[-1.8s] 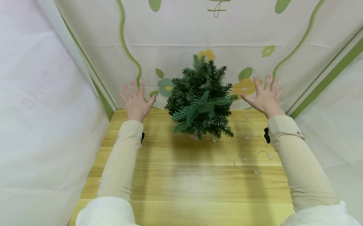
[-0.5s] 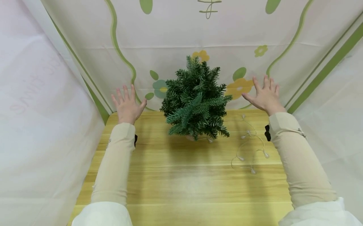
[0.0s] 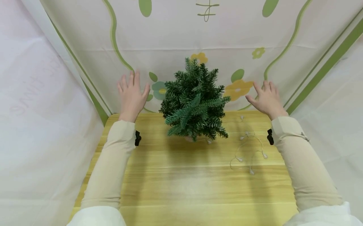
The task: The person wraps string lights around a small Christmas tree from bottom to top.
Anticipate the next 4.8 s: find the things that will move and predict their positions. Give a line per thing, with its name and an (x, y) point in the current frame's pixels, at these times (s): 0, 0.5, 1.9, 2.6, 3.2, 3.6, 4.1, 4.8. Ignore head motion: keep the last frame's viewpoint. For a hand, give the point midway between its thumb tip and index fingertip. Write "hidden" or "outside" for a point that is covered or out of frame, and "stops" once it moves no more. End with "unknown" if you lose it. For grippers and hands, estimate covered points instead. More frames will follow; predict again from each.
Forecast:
left hand: (142, 75) (167, 46) (244, 160) (232, 172) (233, 177) (231, 177) (229, 175) unknown
right hand: (252, 87) (253, 101) (263, 138) (259, 143) (251, 141) (247, 146) (250, 147) (249, 144)

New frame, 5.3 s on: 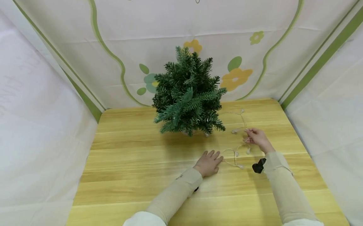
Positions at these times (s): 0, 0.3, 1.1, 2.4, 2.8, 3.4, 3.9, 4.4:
string lights with clear bulbs: (242, 141) (244, 138) (250, 130) (252, 139) (253, 141) (248, 138) (251, 135) (253, 135)
left hand: (223, 163) (226, 155) (240, 138) (247, 136) (246, 134) (247, 134) (247, 131) (250, 127)
right hand: (247, 131) (248, 129) (258, 122) (259, 133) (261, 130) (255, 127) (260, 127) (259, 125)

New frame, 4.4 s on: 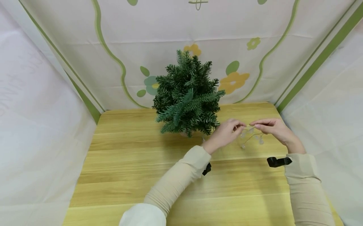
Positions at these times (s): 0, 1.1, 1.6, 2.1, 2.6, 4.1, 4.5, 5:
string lights with clear bulbs: (250, 134) (270, 131) (271, 126) (278, 126) (281, 117) (283, 126) (287, 128) (289, 127)
left hand: (247, 128) (264, 109) (263, 97) (266, 93) (275, 84) (289, 90) (304, 96) (301, 96)
right hand: (256, 126) (282, 118) (289, 112) (294, 92) (300, 75) (296, 100) (303, 109) (307, 105)

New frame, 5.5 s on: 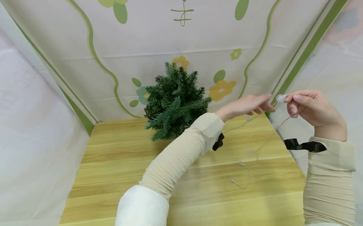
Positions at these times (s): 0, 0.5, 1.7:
string lights with clear bulbs: (271, 129) (270, 128) (252, 122)
left hand: (275, 103) (270, 103) (253, 60)
right hand: (293, 99) (284, 98) (252, 102)

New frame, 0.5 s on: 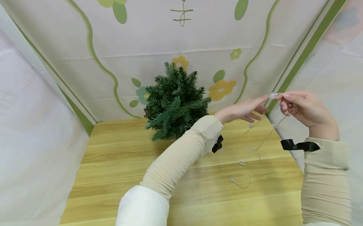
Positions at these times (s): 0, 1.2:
string lights with clear bulbs: (269, 128) (252, 122)
left hand: (270, 102) (253, 60)
right hand: (284, 97) (251, 102)

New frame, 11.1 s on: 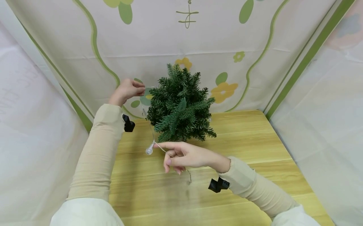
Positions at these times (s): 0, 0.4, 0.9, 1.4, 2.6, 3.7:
string lights with clear bulbs: (152, 142) (153, 142) (164, 135) (178, 131) (192, 121) (197, 118)
right hand: (158, 154) (160, 156) (175, 152) (196, 151) (240, 134) (289, 97)

